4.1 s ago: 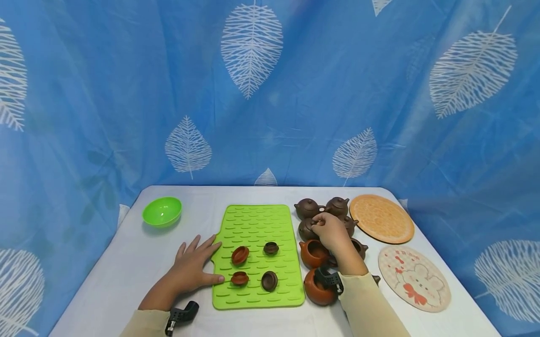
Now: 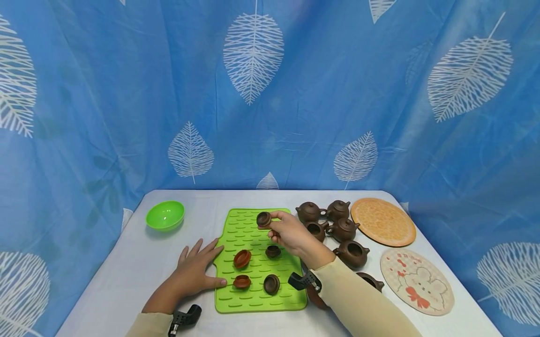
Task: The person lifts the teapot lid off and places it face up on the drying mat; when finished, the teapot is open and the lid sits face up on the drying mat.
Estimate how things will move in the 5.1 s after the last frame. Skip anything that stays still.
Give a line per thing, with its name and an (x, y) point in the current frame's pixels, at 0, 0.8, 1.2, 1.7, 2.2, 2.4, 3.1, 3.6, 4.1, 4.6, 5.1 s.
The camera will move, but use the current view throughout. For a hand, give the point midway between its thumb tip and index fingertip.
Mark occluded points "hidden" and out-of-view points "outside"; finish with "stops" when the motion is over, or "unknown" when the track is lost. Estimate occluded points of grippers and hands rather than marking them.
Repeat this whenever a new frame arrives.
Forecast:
dark brown teapot lid: (263, 219) (246, 222) (247, 227) (246, 232) stops
right hand: (267, 220) (248, 223) (250, 228) (249, 232) (250, 235) (249, 236) (250, 234) (260, 217) (291, 208) (322, 212) (343, 218)

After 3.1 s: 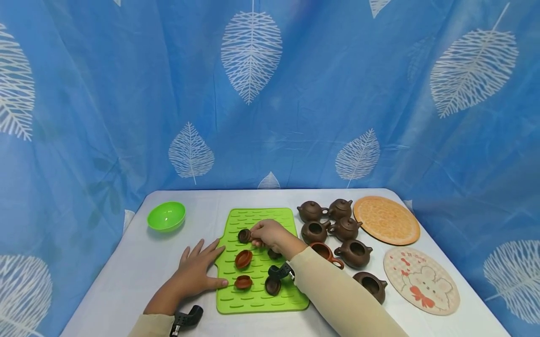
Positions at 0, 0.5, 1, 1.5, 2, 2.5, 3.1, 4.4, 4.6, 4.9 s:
right hand: (251, 234) (260, 217) (291, 208) (323, 211) (345, 217) (350, 215) (351, 221) (354, 216) stops

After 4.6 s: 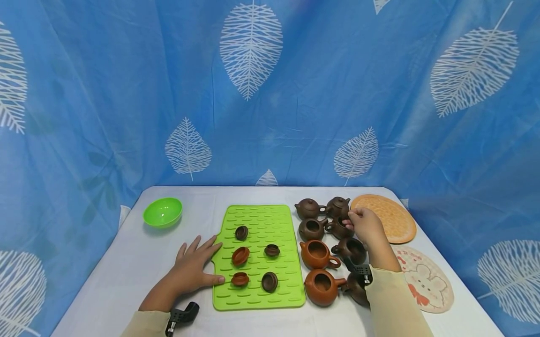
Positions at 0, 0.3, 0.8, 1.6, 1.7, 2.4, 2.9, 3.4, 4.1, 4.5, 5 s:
dark brown teapot lid: (343, 216) (342, 214) (340, 209) (324, 206) (319, 206) (291, 209) (270, 221) (267, 229) (269, 233) stops
right hand: (352, 213) (351, 213) (344, 209) (325, 209) (321, 209) (296, 213) (277, 221) (272, 229) (281, 233) (283, 235) (284, 221)

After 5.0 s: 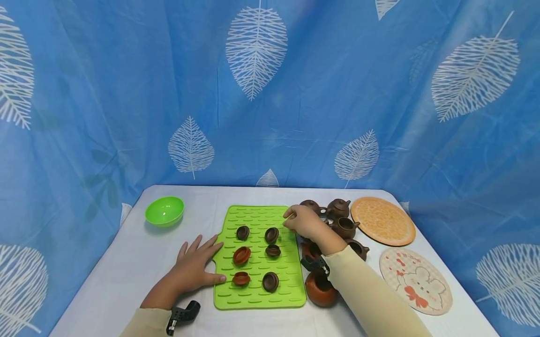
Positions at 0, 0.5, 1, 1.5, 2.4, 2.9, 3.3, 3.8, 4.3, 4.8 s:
dark brown teapot lid: (310, 203) (310, 203) (308, 204) (309, 203) (312, 198) (314, 189) (306, 190) (288, 192) (268, 194) (250, 200)
right hand: (285, 221) (309, 201) (313, 204) (314, 204) (318, 200) (314, 191) (305, 192) (288, 196) (269, 199) (253, 205)

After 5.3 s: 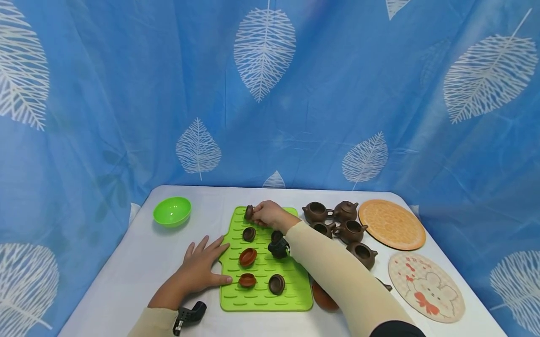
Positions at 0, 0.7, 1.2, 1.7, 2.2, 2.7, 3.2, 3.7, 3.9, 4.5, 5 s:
dark brown teapot lid: (346, 206) (346, 206) (346, 206) (346, 206) (346, 206) (346, 206) (346, 205) (347, 200) (348, 195) (350, 189) (345, 189)
right hand: (253, 218) (262, 222) (276, 212) (307, 196) (339, 193) (354, 199) (351, 204) (352, 200) (354, 195) (354, 192) (346, 190)

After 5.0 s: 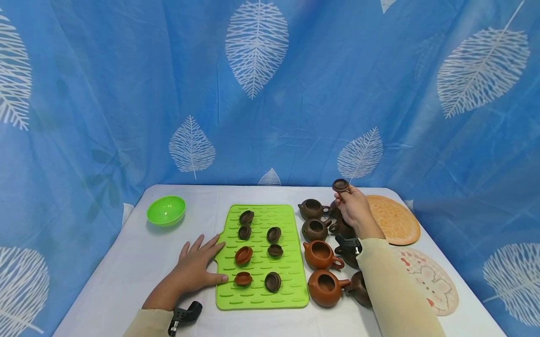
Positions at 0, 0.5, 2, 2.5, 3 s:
dark brown teapot lid: (340, 185) (325, 184) (270, 211) stops
right hand: (341, 186) (325, 185) (275, 212) (276, 219) (285, 204)

